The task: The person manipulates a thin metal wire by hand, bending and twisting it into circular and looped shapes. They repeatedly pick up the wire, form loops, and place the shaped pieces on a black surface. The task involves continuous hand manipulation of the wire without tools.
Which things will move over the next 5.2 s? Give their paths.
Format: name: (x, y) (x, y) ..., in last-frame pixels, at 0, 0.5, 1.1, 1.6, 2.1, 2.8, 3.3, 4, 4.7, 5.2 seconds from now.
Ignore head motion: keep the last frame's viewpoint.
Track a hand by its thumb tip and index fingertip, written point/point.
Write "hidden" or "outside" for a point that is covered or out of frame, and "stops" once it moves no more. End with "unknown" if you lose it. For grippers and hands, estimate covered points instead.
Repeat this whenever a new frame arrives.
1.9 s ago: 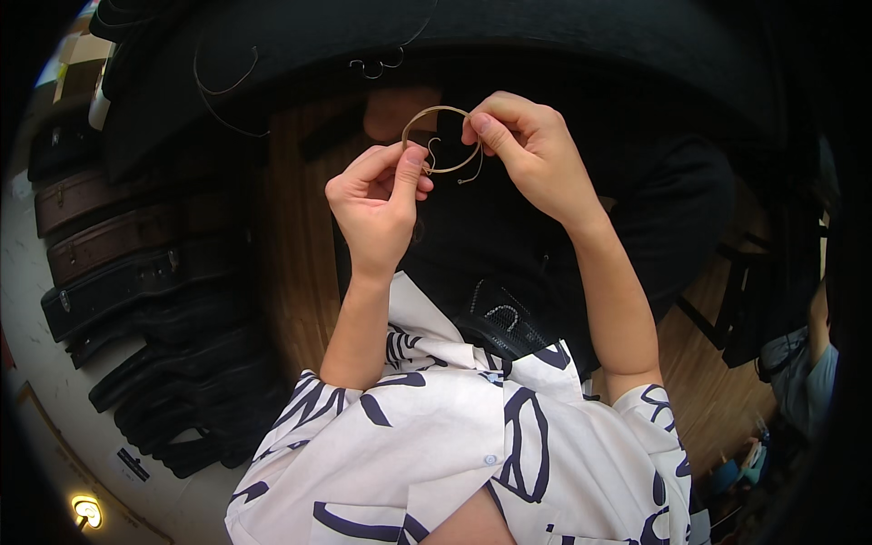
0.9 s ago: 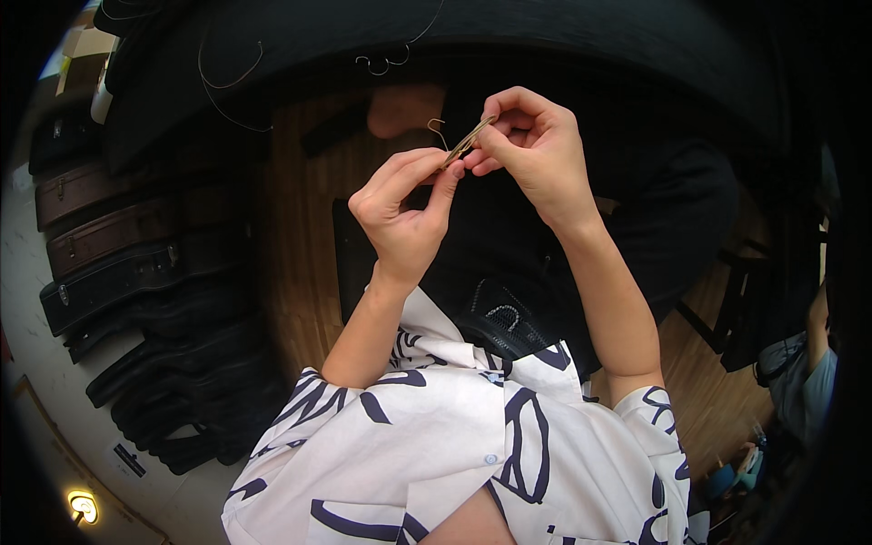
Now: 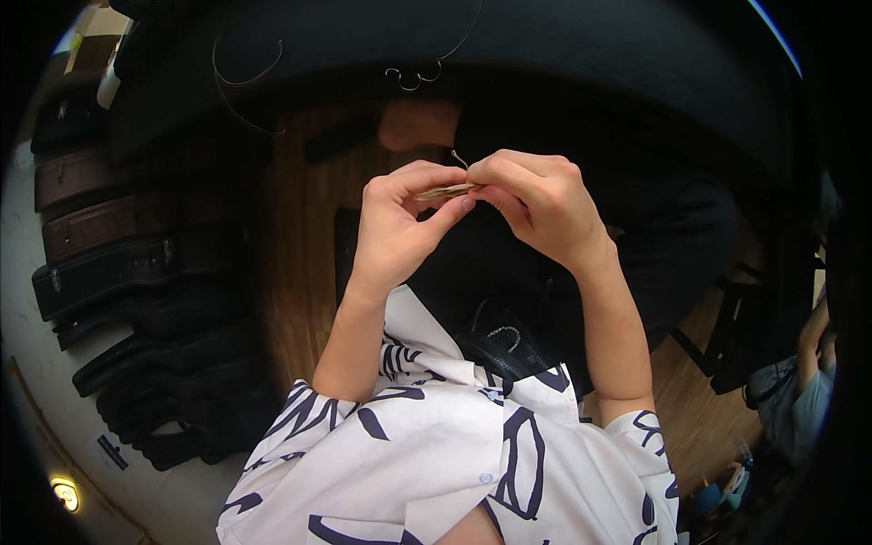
coiled brass wire: (447, 191) (461, 157) (461, 152) (484, 148) (448, 161) (450, 172) (449, 174) (471, 145) (452, 155) (460, 145)
left hand: (467, 197)/(470, 176) (448, 176)/(442, 160) (444, 168)/(441, 155) (485, 187)/(480, 170) (461, 174)/(463, 165) (463, 188)/(466, 171) (451, 186)/(461, 159) (470, 184)/(465, 161) (450, 182)/(452, 163) (464, 187)/(459, 164)
right hand: (477, 189)/(478, 180) (485, 167)/(490, 156) (486, 165)/(486, 157) (495, 146)/(495, 141) (470, 194)/(475, 182) (479, 184)/(484, 169) (469, 205)/(471, 187) (488, 177)/(499, 162) (476, 184)/(485, 171) (486, 166)/(484, 162)

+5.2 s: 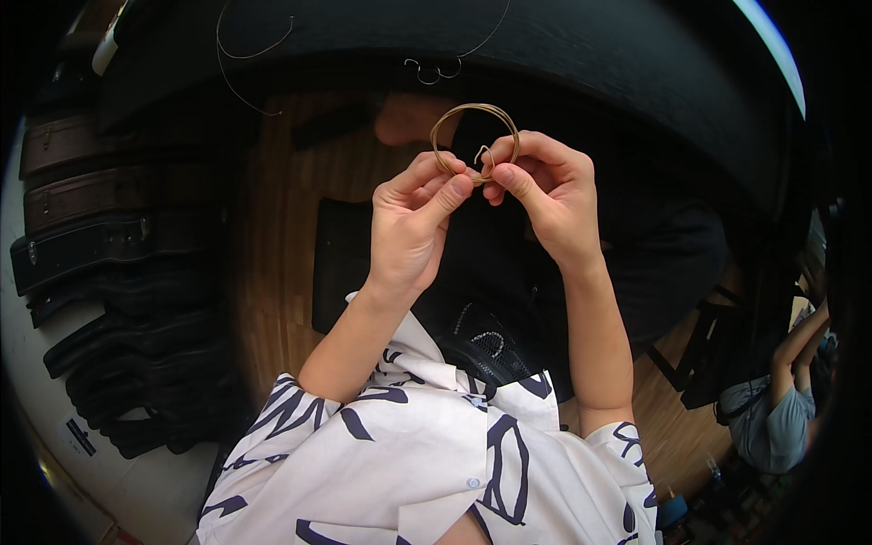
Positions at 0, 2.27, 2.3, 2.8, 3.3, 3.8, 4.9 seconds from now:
coiled brass wire: (474, 142) (537, 201) (548, 191) hidden hidden hidden hidden
left hand: (465, 186)/(462, 162) (513, 197)/(523, 194) (516, 188)/(526, 181) (499, 161)/(507, 154) (533, 160)/(551, 151) (434, 83)/(430, 53) (263, 61)/(256, 42)
right hand: (492, 167)/(490, 163) (534, 188)/(534, 188) (551, 181)/(552, 180) unknown

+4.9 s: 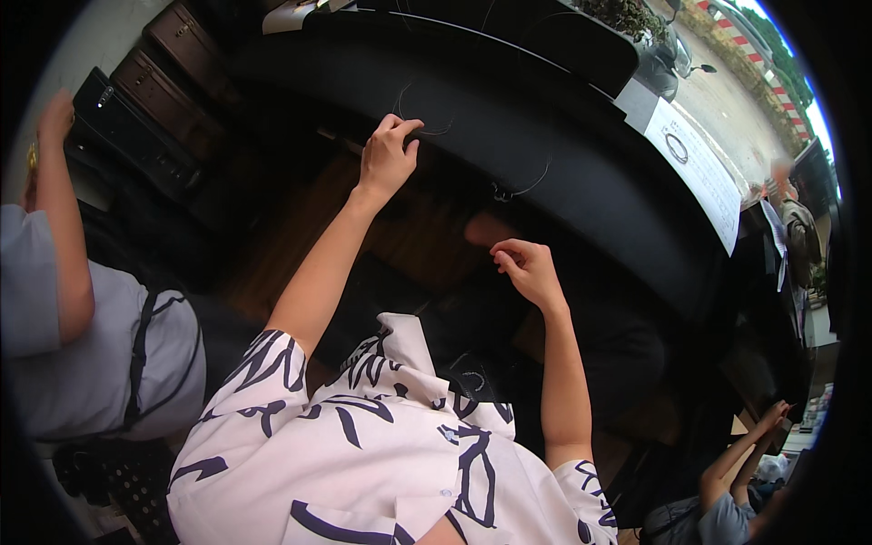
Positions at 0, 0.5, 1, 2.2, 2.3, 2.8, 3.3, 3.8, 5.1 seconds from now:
long copper-colored wire: (405, 90) (405, 90) (405, 90) (428, 81) (433, 79) (446, 74) (448, 53) (465, 38) (476, 81)
long silver wire: (399, 104) (399, 104) (399, 104) (422, 120) (424, 120) (430, 104) (421, 91) (420, 29) (421, 95)
left hand: (414, 141)/(418, 128) (406, 127)/(410, 119) (395, 120)/(390, 115) (419, 108)/(414, 105) (422, 111)/(418, 107) (429, 104)/(426, 105) (403, 73)/(413, 68) (405, 65)/(415, 60) (414, 109)/(408, 104)
right hand: (499, 254)/(495, 251) (497, 259)/(494, 256) (495, 263)/(491, 259) (494, 265)/(491, 264) (496, 265)/(491, 263) (494, 264)/(491, 262) (497, 259)/(491, 257) (544, 195)/(513, 191) (576, 252)/(555, 262)

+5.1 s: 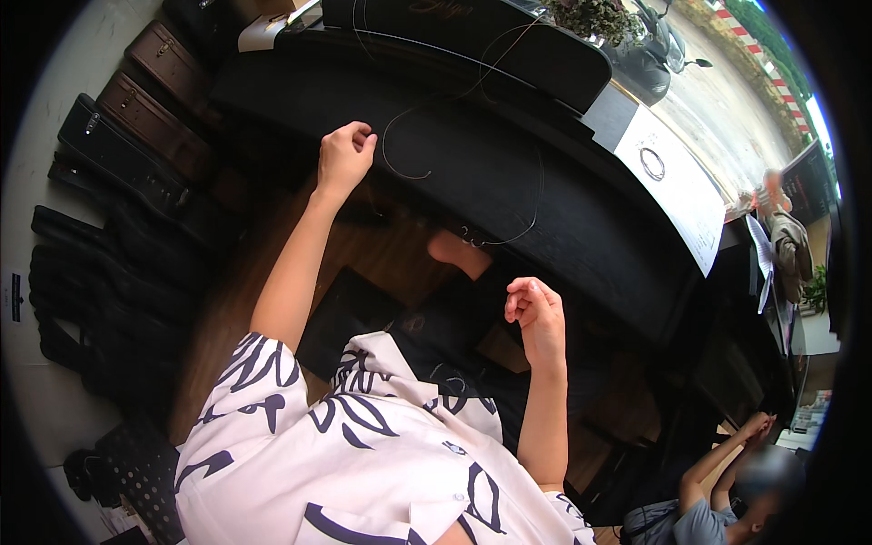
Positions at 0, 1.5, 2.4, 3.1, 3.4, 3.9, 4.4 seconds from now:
long copper-colored wire: (436, 102) (412, 110) (434, 98) (434, 105) (443, 96) stops
long silver wire: (371, 143) (375, 147) (386, 97) (291, 129) (315, 112) (477, 163) (485, 163)
left hand: (375, 138)/(369, 132) (369, 141)/(368, 155) (430, 168)/(429, 180) (445, 174)/(440, 195) (449, 178)/(437, 198) (455, 118)/(448, 120) (495, 70)/(498, 70)
right hand: (531, 281)/(510, 290) (382, 215)/(398, 212) (416, 195)/(427, 210) (319, 319)/(360, 318) (349, 319)/(392, 321) (449, 314)/(471, 337) (459, 332)/(477, 354)

